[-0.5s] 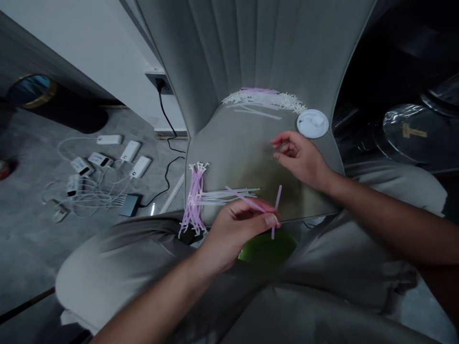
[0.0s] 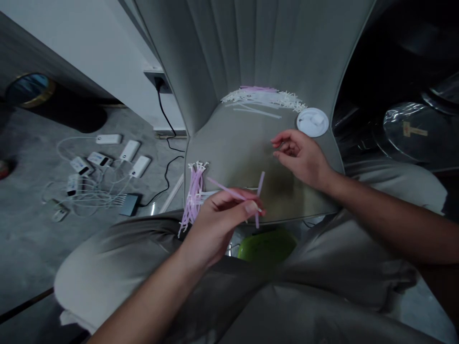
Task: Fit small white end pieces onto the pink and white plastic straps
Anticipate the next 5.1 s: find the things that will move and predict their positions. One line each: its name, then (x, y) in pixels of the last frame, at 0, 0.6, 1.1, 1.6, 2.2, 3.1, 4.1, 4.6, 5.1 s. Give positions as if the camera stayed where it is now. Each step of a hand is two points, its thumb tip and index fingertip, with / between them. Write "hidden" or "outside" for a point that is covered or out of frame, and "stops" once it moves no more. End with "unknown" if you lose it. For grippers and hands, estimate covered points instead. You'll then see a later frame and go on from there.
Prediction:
pink plastic strap: (257, 199) (226, 183) (225, 184) (227, 185) (257, 200) (267, 202) stops
pink plastic strap: (229, 190) (197, 181) (197, 181) (199, 181) (230, 191) (241, 192) stops
left hand: (257, 205)/(254, 200) (221, 188)/(221, 186) (221, 189)/(219, 184) (223, 189)/(222, 187) (258, 203)/(254, 201) (268, 206)/(263, 202) stops

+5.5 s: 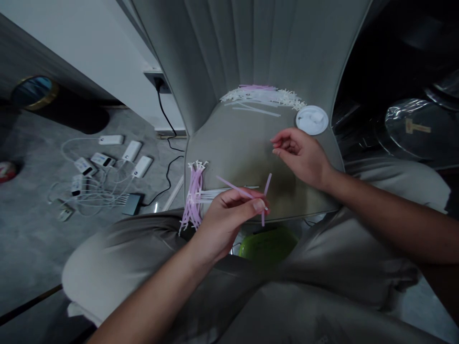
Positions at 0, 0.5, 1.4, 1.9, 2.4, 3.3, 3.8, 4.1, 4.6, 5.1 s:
pink plastic strap: (265, 199) (265, 198) (266, 199) (267, 199) (267, 199) (265, 197) (268, 196) (279, 156) (277, 173) (284, 178)
pink plastic strap: (240, 190) (241, 189) (243, 190) (243, 190) (244, 190) (241, 187) (246, 185) (236, 180) (231, 183) (240, 185)
white plastic strap: hidden hidden hidden hidden hidden hidden hidden (248, 207) (259, 197) (282, 209)
left hand: (265, 202)/(261, 199) (267, 201)/(262, 198) (266, 202)/(263, 199) (267, 202)/(264, 199) (268, 202)/(265, 199) (266, 199)/(262, 196) (270, 195)/(266, 193) (260, 186)/(257, 185) (255, 183)/(251, 178) (260, 186)/(257, 179)
right hand: (276, 152)/(273, 143) (277, 151)/(273, 142) (278, 151)/(273, 143) (276, 147)/(268, 145) (278, 144)/(284, 161) (282, 153)/(272, 155) (276, 186)/(263, 183) (280, 163)/(272, 161) (266, 193)/(261, 191) (268, 198)/(263, 198)

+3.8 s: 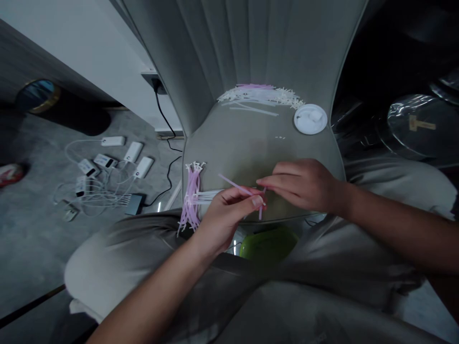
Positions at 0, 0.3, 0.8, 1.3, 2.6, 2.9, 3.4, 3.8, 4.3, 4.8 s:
pink plastic strap: (263, 198) (274, 158) (271, 174) (279, 180) (280, 141) (268, 144) (263, 138) (262, 138) (256, 137) (266, 132)
pink plastic strap: (240, 187) (229, 182) (225, 186) (235, 187) (232, 173) (208, 167) (208, 176) (216, 179) (219, 185) (226, 184)
white plastic strap: hidden (242, 210) (253, 199) (277, 211) (253, 176) (227, 173) (232, 192) (235, 193) (228, 211) (231, 210)
left hand: (264, 198)/(260, 195) (254, 188)/(251, 187) (249, 185)/(245, 180) (255, 188)/(252, 181) (225, 178)/(226, 171) (192, 166)/(201, 166) (192, 169)/(199, 173) (201, 168)/(208, 174) (214, 170)/(218, 171) (224, 171)/(226, 172)
right hand: (271, 187)/(258, 184) (275, 164)/(267, 162) (260, 195)/(256, 193) (262, 201)/(258, 201) (273, 152)/(268, 148) (262, 155)/(263, 156) (258, 148)/(261, 148) (259, 146)/(262, 147) (254, 146)/(257, 145) (254, 143)/(258, 147)

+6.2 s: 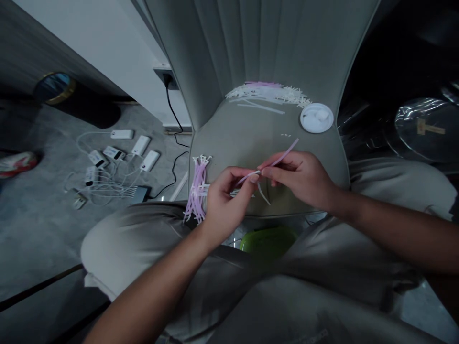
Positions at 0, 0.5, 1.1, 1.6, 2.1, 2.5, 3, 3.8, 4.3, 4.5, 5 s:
pink plastic strap: (281, 158) (284, 158) (285, 157) (288, 157) (289, 159) (289, 160) (288, 160) (289, 163) stops
left hand: (258, 178)/(255, 176) (257, 178)/(255, 179) (256, 180)/(255, 179) (257, 178)/(256, 181) (257, 180)/(255, 182) (258, 180)/(255, 183) (259, 181)/(256, 184) stops
right hand: (260, 172)/(257, 170) (262, 170)/(258, 170) (262, 169)/(260, 169) (263, 169)/(259, 169) (263, 171)/(259, 171) (263, 171)/(260, 172) (263, 171)/(260, 173) (266, 174)/(260, 176) (266, 174)/(261, 176) (267, 175)/(262, 177) (266, 177)/(263, 179)

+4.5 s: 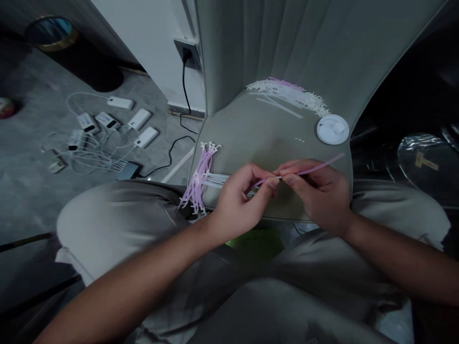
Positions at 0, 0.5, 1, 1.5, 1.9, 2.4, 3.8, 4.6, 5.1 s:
pink plastic strap: (314, 169) (316, 171) (318, 174) (321, 176) (322, 177) (321, 177) (327, 176) stops
small white end piece: (279, 177) (280, 178) (281, 179) (283, 180) (284, 180) stops
left hand: (278, 182)/(273, 185) (279, 183)/(274, 186) (281, 185)/(275, 187) (282, 186)/(274, 188) (282, 187)/(275, 189) stops
right hand: (285, 176)/(282, 177) (285, 178)/(283, 179) (286, 180)/(285, 181) (287, 180)/(288, 182) (289, 180)/(290, 181) (289, 181)/(291, 180) (294, 177)/(295, 179) (291, 179)/(292, 181) (292, 179)/(291, 181)

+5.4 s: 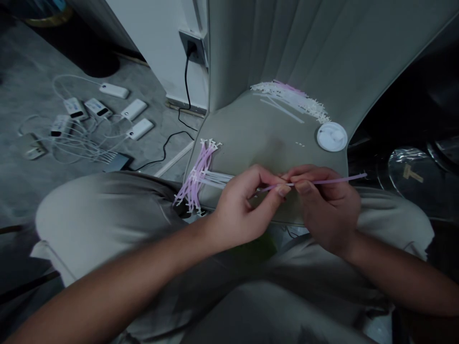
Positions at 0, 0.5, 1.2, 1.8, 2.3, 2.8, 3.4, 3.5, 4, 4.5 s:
pink plastic strap: (331, 181) (333, 184) (336, 183) (335, 183) (334, 184) (336, 185) (344, 194) (346, 195) (351, 194) (309, 178)
small white end piece: (291, 184) (292, 184) (294, 185) (293, 185) (292, 185) (293, 187) (296, 191) (297, 191) (299, 191) (286, 182)
left hand: (284, 193)/(281, 191) (284, 194)/(281, 191) (285, 195)/(284, 191) (285, 194)/(283, 192) (283, 195)/(283, 192) (285, 197)/(285, 193) (288, 202)/(290, 198) (290, 202)/(290, 199) (289, 204)/(291, 197) (278, 195)/(282, 185)
right hand: (296, 184)/(298, 184) (295, 185)/(297, 187) (298, 183)/(300, 185) (296, 184)/(299, 186) (295, 185)/(297, 187) (295, 187)/(297, 189) (296, 194)/(304, 194) (295, 194)/(304, 195) (303, 197)/(300, 189) (339, 175)/(332, 149)

